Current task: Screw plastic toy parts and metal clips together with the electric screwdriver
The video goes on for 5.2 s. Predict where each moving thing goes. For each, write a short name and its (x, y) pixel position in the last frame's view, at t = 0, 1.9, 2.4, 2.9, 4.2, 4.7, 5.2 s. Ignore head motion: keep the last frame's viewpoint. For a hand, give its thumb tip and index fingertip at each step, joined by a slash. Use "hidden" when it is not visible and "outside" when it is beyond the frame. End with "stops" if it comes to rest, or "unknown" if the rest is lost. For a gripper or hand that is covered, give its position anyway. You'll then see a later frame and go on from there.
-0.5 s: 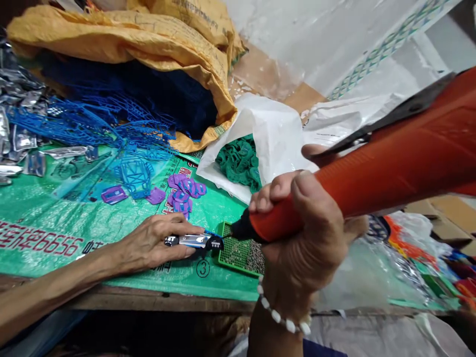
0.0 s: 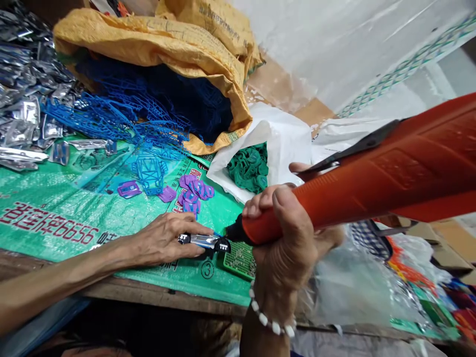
orange electric screwdriver: (364, 180) (360, 213) (349, 207) (354, 207) hidden (332, 185) (333, 196)
right hand: (273, 187)/(267, 194) (287, 204)/(299, 199) (284, 201)/(303, 195) (283, 201)/(301, 195) unknown

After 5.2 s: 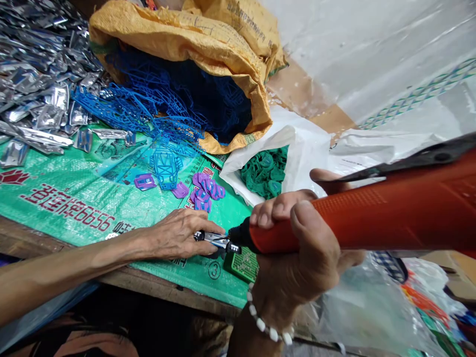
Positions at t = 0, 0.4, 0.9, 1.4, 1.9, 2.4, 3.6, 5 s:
orange electric screwdriver: (372, 213) (378, 220) (366, 209) (362, 208) (361, 218) (380, 222) (337, 119) (337, 119)
blue and black toy car assembly: (216, 241) (214, 240) (216, 241) (216, 241) (216, 241) (216, 240) (191, 228) (196, 249)
left hand: (216, 250)/(222, 237) (216, 250)/(222, 235) (217, 249)/(219, 239) (216, 249)/(220, 238) (216, 249)/(214, 243) (216, 249)/(216, 241) (173, 238)/(209, 253) (193, 254)/(196, 232)
right hand: (288, 195)/(313, 193) (290, 203)/(322, 194) (292, 193)/(303, 190) (283, 192)/(307, 186) (284, 196)/(322, 180) (264, 199)/(297, 175) (209, 235)/(216, 206) (156, 192)/(152, 184)

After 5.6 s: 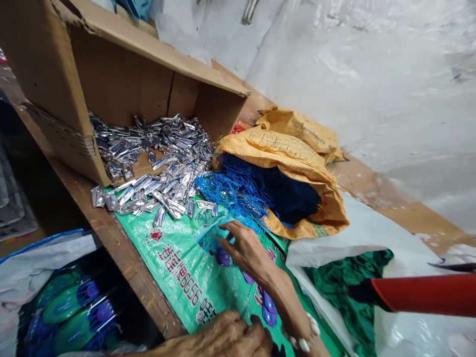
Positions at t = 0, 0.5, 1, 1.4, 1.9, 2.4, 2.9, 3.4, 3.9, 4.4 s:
blue and black toy car assembly: (271, 347) (267, 353) outside outside stops
long silver clip: (204, 205) (240, 246) (320, 338) outside outside outside outside outside outside outside
right hand: (221, 238)/(214, 229) (206, 213)/(201, 214) (318, 332)/(323, 313) outside outside outside outside outside outside outside

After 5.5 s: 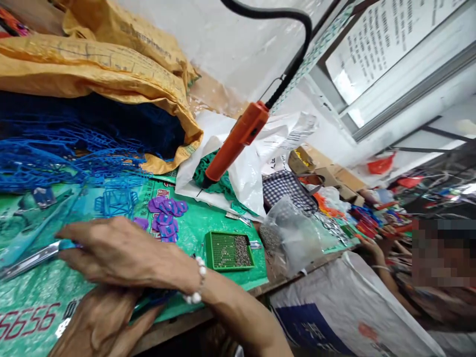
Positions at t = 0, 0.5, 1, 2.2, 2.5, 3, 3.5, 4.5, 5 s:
orange electric screwdriver: (236, 142) (236, 142) (236, 142) (236, 142) (236, 142) (236, 142) (236, 142) (255, 136) (292, 177)
long silver clip: (237, 216) (232, 216) (236, 215) (165, 277) (163, 279) (159, 280) (159, 278) (170, 272) (168, 273)
right hand: (62, 253)/(53, 253) (228, 215)/(230, 209) (227, 214)/(227, 213) (168, 278)/(172, 260) (170, 281)/(168, 264) (168, 283)/(166, 264) (171, 281)/(174, 259) (216, 147)/(233, 135) (245, 190)/(260, 182)

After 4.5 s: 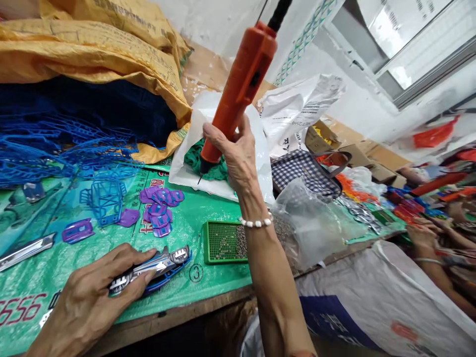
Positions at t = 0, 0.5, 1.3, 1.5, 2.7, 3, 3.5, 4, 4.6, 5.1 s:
orange electric screwdriver: (238, 94) (289, 144) (285, 171) (282, 171) (282, 170) (280, 171) (275, 167) hidden hidden hidden
blue and black toy car assembly: (151, 273) (151, 273) (152, 271) (152, 271) (152, 270) (152, 271) (160, 266) (165, 264) stops
long silver clip: (154, 265) (152, 266) (153, 264) (153, 264) (154, 264) (154, 264) (161, 260) (164, 259) stops
left hand: (151, 271)/(157, 251) (153, 272)/(154, 252) (147, 271)/(149, 252) (146, 271)/(149, 252) (147, 271)/(153, 250) (147, 272)/(152, 251) (161, 261)/(166, 245) (161, 260)/(169, 245) stops
right hand: (200, 122)/(225, 108) (237, 172)/(257, 161) (241, 180)/(261, 172) (241, 180)/(259, 173) (239, 181)/(256, 178) (239, 182)/(256, 176) (251, 165)/(269, 146) (167, 184)/(197, 146) (170, 189)/(191, 160) (157, 200)/(188, 166)

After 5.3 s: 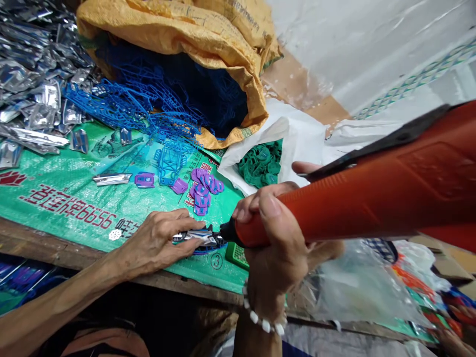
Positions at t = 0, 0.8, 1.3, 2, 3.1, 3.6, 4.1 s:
orange electric screwdriver: (361, 196) (396, 225) (378, 219) (388, 219) (428, 228) (383, 213) (331, 187)
blue and black toy car assembly: (197, 240) (183, 241) (187, 242) (187, 242) (195, 242) (204, 244) (200, 243)
long silver clip: (199, 236) (185, 236) (190, 237) (190, 237) (198, 238) (205, 240) (204, 239)
left hand: (200, 234)/(206, 226) (172, 236)/(189, 224) (179, 236)/(195, 224) (180, 237)/(196, 224) (195, 237)/(204, 229) (197, 240)/(209, 233) (197, 239)/(206, 236)
right hand: (263, 189)/(302, 168) (306, 211)/(332, 207) (299, 208)/(325, 203) (301, 209)/(327, 205) (341, 205)/(372, 198) (318, 190)/(311, 218) (261, 182)/(299, 148)

